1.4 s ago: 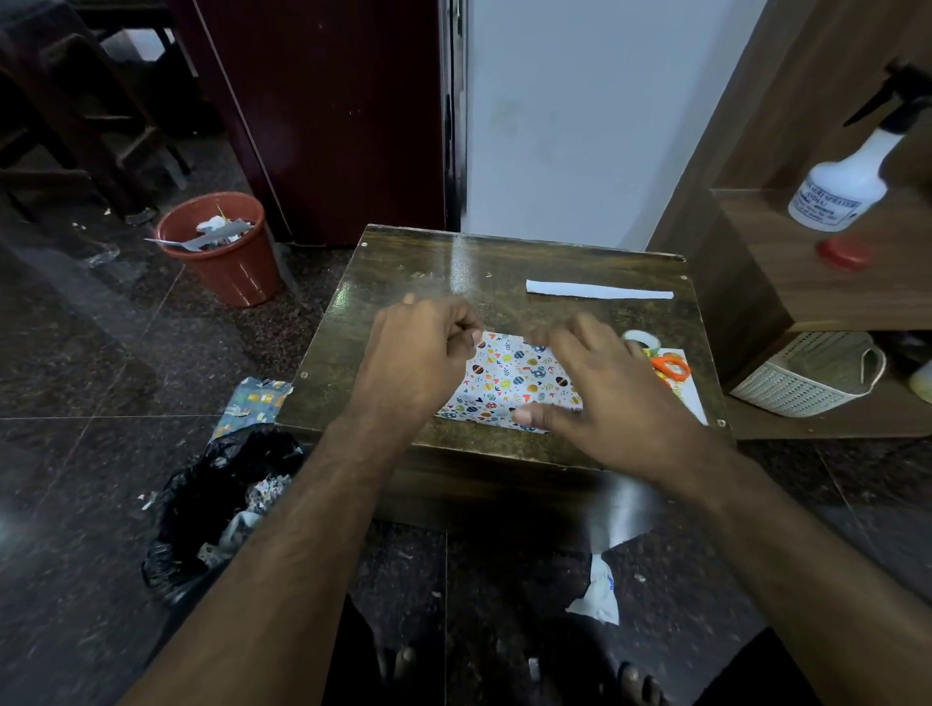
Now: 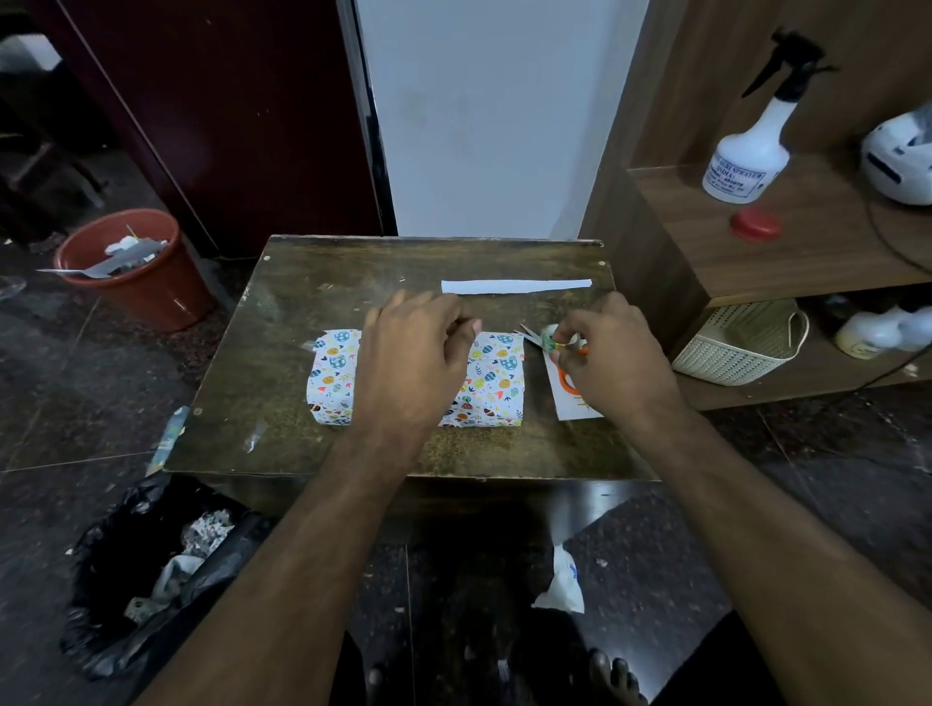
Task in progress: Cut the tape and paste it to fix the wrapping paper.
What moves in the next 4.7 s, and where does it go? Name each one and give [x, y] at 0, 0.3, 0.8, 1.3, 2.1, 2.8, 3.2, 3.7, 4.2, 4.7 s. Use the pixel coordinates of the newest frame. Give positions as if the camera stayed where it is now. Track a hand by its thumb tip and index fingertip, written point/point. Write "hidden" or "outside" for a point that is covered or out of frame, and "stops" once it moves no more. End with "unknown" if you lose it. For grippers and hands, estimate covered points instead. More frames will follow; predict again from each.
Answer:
small roll of clear tape: [558, 341] [524, 301] [464, 328] [490, 338] [517, 330] [512, 341] [510, 344] [506, 343] [466, 331] [453, 320]
orange-handled scissors: [561, 364] [561, 364] [561, 364] [561, 364] [561, 364] [561, 364] [561, 363] [552, 352] [522, 324] [514, 358]
left hand: [471, 317]/[465, 331] [489, 330]/[477, 296] [479, 348]/[463, 270] [515, 353]/[497, 294] [549, 337]/[523, 296] [539, 347]/[540, 297] [538, 350]/[540, 299] [530, 350]/[538, 299] [491, 330]/[492, 276] [477, 318]/[479, 264]
right hand: [556, 351]/[558, 338] [518, 308]/[526, 311] [479, 330]/[464, 322] [518, 286]/[508, 293] [553, 265]/[545, 278] [572, 308]/[559, 316] [565, 376]/[565, 335] [550, 370]/[569, 350] [514, 348]/[517, 305] [521, 386]/[503, 344]

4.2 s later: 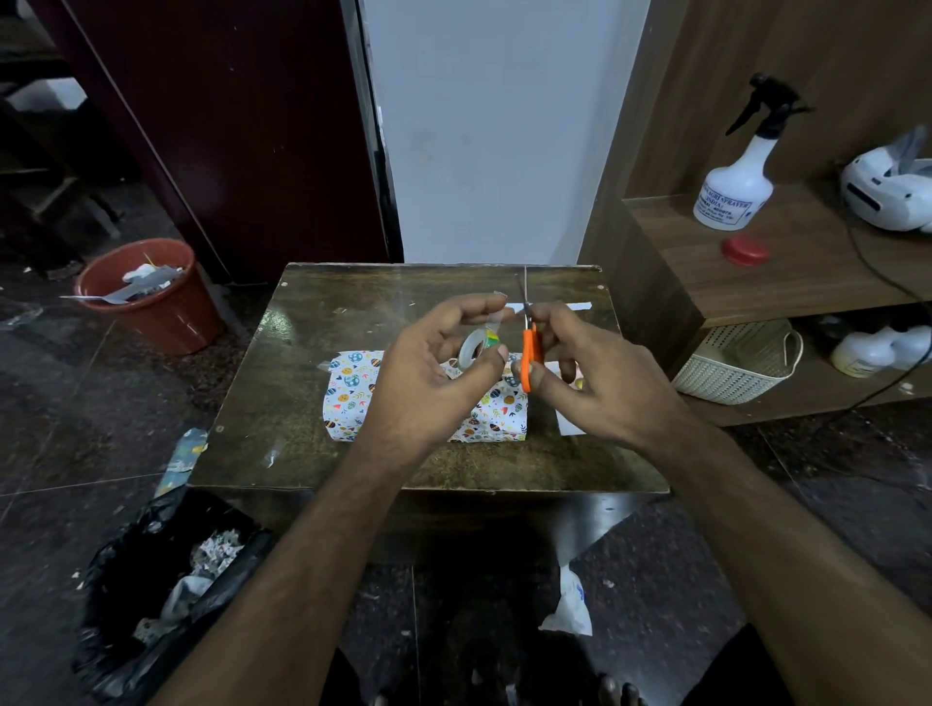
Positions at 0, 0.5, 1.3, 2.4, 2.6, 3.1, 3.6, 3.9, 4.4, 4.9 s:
small roll of clear tape: [478, 349] [466, 340] [474, 347] [474, 342] [477, 344] [494, 353] [498, 349] [503, 340] [502, 341] [515, 366]
orange-handled scissors: [529, 344] [520, 376] [531, 373] [552, 349] [553, 364] [557, 376] stops
left hand: [499, 349]/[500, 299] [487, 338]/[488, 289] [492, 351]/[502, 302] [495, 345]/[495, 300] [497, 346]/[494, 300] [519, 360]/[514, 309] [525, 353]/[499, 283] [522, 351]/[496, 292] [524, 354]/[497, 275] [530, 378]/[527, 301]
right hand: [520, 365]/[523, 326] [527, 402]/[509, 362] [541, 396]/[517, 361] [564, 364]/[569, 363] [572, 370]/[576, 375] [516, 326]/[498, 338] [521, 324]/[517, 327] [525, 315]/[523, 322] [530, 317]/[526, 338] [567, 290]/[544, 301]

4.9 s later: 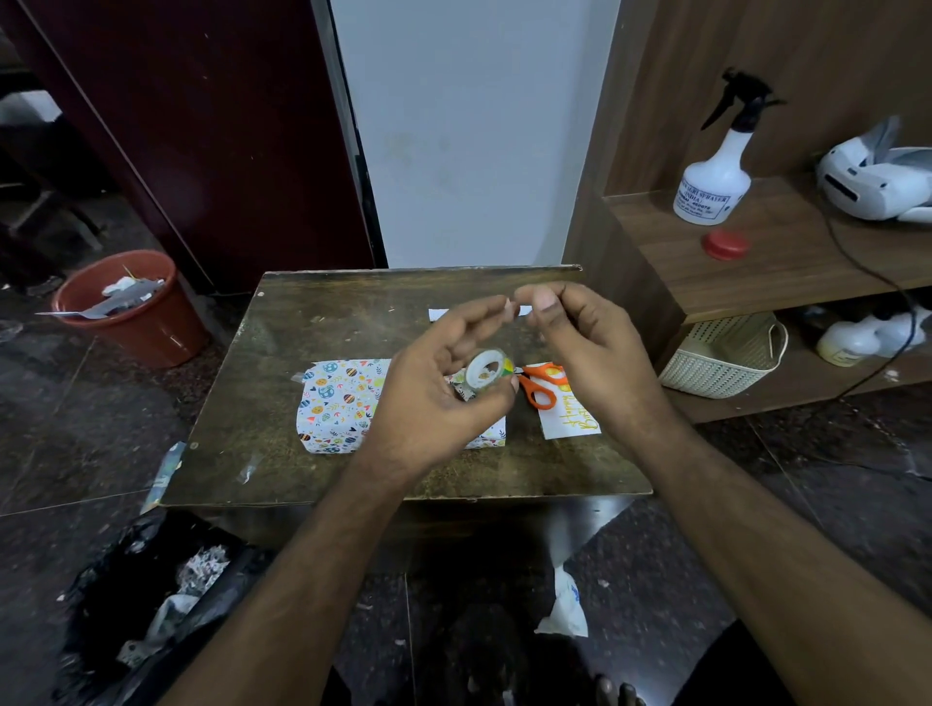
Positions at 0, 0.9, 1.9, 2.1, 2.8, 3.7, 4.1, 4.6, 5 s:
small roll of clear tape: [489, 371] [369, 353] [377, 349] [377, 351] [372, 357] hidden hidden [445, 348] [490, 340]
left hand: [506, 383]/[499, 305] [397, 341]/[330, 284] [406, 333]/[348, 283] [408, 336]/[351, 283] [404, 326]/[355, 286] [417, 336]/[380, 299] [401, 326]/[362, 292] [479, 358]/[419, 275] [527, 367]/[471, 268]
right hand: [539, 292]/[517, 304] [456, 334]/[450, 336] [433, 362]/[428, 357] [429, 363]/[423, 374] [440, 369]/[419, 378] [445, 372]/[424, 375] [493, 369]/[446, 358] [483, 330]/[465, 326] [510, 333]/[498, 344]

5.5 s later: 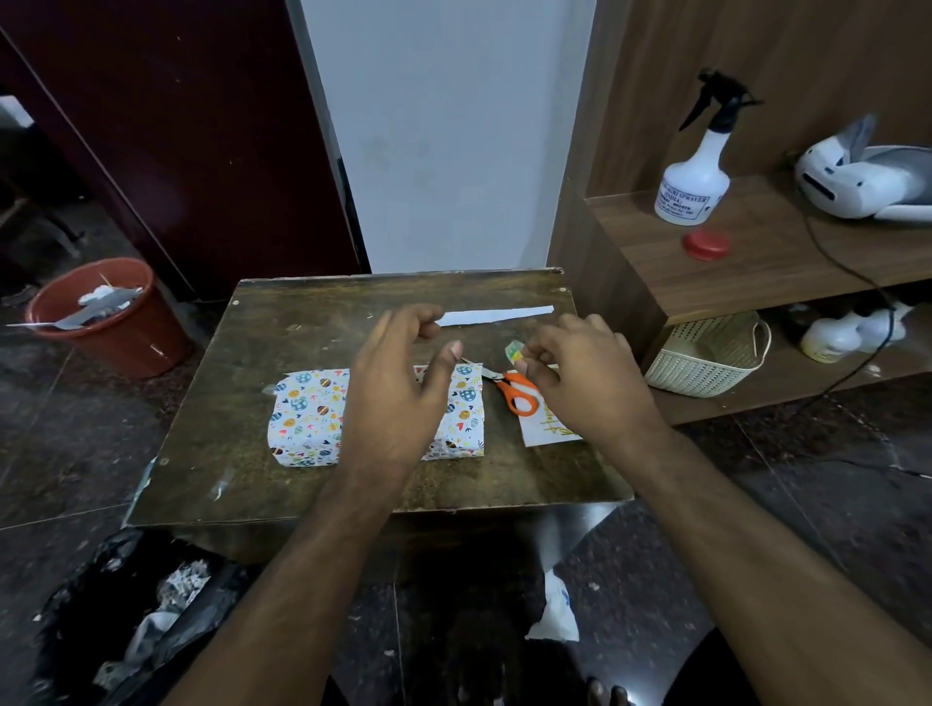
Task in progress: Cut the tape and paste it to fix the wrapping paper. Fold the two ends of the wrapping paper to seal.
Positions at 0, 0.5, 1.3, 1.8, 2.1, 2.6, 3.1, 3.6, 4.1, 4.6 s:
box wrapped in colorful patterned paper: [376, 413] [375, 416] [366, 482] [439, 481] [427, 434] [422, 344] [406, 362] [412, 350] [406, 340] [401, 338]
small roll of clear tape: [518, 354] [493, 357] [503, 358] [503, 358] hidden hidden hidden hidden hidden hidden
left hand: [452, 342]/[442, 316] [408, 368]/[401, 365] [385, 409]/[335, 465] [410, 428]/[444, 414] [427, 401]/[427, 366] [421, 393]/[379, 312] [419, 390]/[378, 307] [425, 392]/[360, 278] [428, 381]/[367, 277] [421, 383]/[405, 289]
right hand: [518, 356]/[526, 358] [499, 351]/[502, 346] [433, 414]/[470, 437] [475, 396]/[492, 444] [433, 380]/[491, 399] [439, 371]/[479, 348] [440, 376]/[475, 305] [451, 381]/[479, 272] [459, 367]/[508, 261] [452, 373]/[478, 363]

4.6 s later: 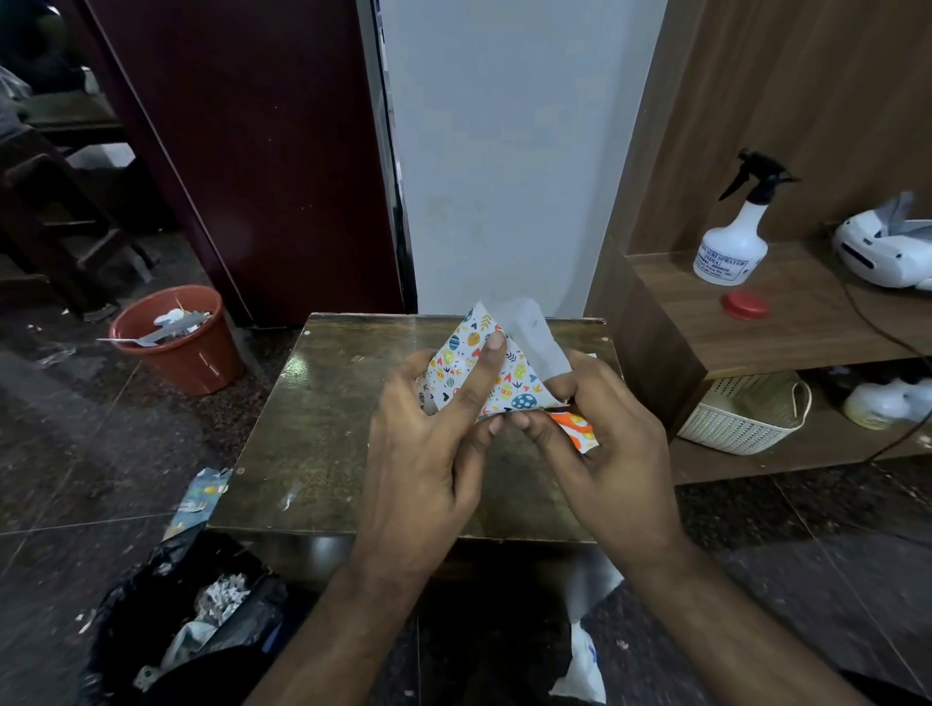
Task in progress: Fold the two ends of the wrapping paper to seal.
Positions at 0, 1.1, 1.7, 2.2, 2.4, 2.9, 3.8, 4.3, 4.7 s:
box wrapped in colorful patterned paper: [495, 376] [489, 378] [481, 384] [524, 408] [535, 415] [541, 421] [552, 443] [543, 466] [514, 485]
left hand: [491, 416]/[491, 335] [473, 418]/[480, 333] [475, 423]/[484, 356] [526, 451]/[535, 383] [519, 461]/[540, 389] [524, 465]/[552, 412] [535, 484]/[569, 446] [546, 485]/[561, 447] [535, 467]/[549, 429]
right hand: [520, 408]/[542, 401] [565, 395]/[538, 334] [522, 405]/[523, 342] [549, 370]/[581, 329] [548, 399]/[525, 362] [577, 362]/[527, 375] [591, 359]/[536, 364] [541, 391]/[527, 382] [526, 372]/[513, 389]

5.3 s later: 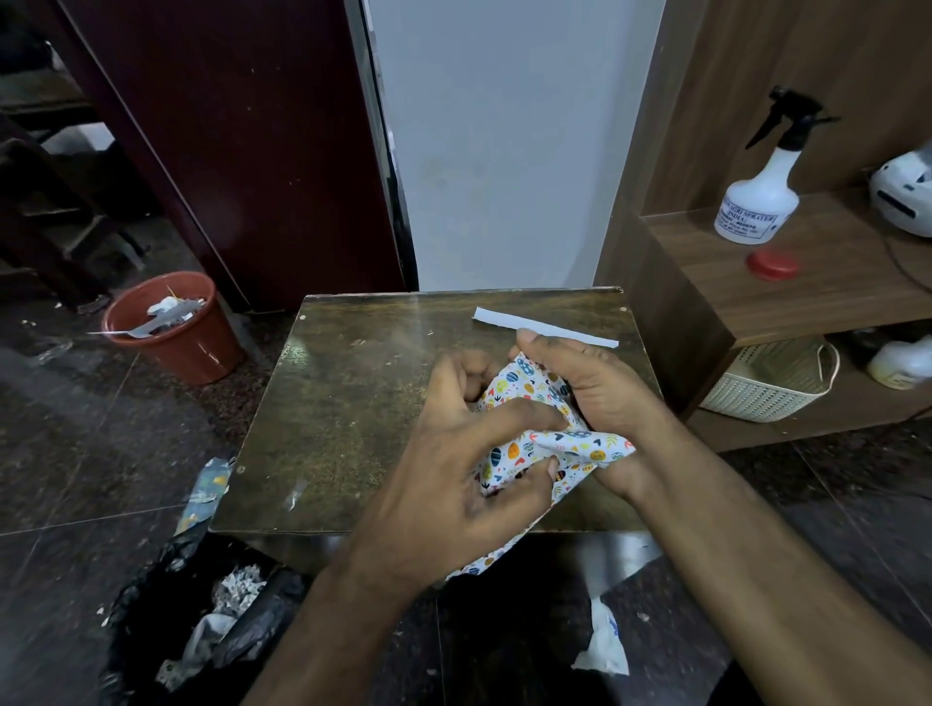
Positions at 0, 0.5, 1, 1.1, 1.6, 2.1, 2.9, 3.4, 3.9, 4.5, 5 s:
box wrapped in colorful patterned paper: [521, 459] [522, 470] [523, 478] [519, 479] [509, 493] [483, 469] [479, 455] [475, 452] stops
small roll of clear tape: hidden hidden hidden hidden hidden [550, 376] [550, 376] [559, 384] [566, 390] [563, 384] [560, 385]
narrow white paper strip: [545, 329] [545, 329] [545, 329] [545, 329] [545, 329] [545, 329] [537, 331] [535, 355] [538, 372] stops
left hand: [549, 463]/[563, 423] [548, 450]/[555, 413] [552, 439]/[559, 402] [539, 427]/[544, 390] [536, 422]/[540, 408] [496, 391]/[497, 379] [484, 377]/[482, 367] [479, 372]/[473, 363] [482, 375]/[473, 366] [475, 373]/[469, 366] [482, 374]/[476, 365]
right hand: [514, 335]/[509, 361] [530, 335]/[527, 333] [529, 358]/[518, 350] [554, 328]/[539, 326] [526, 397]/[525, 383] [551, 342]/[553, 323] [548, 343]/[566, 319] [529, 378]/[541, 354] [550, 401]/[555, 373] [549, 392]/[549, 355] [545, 351]/[551, 327]

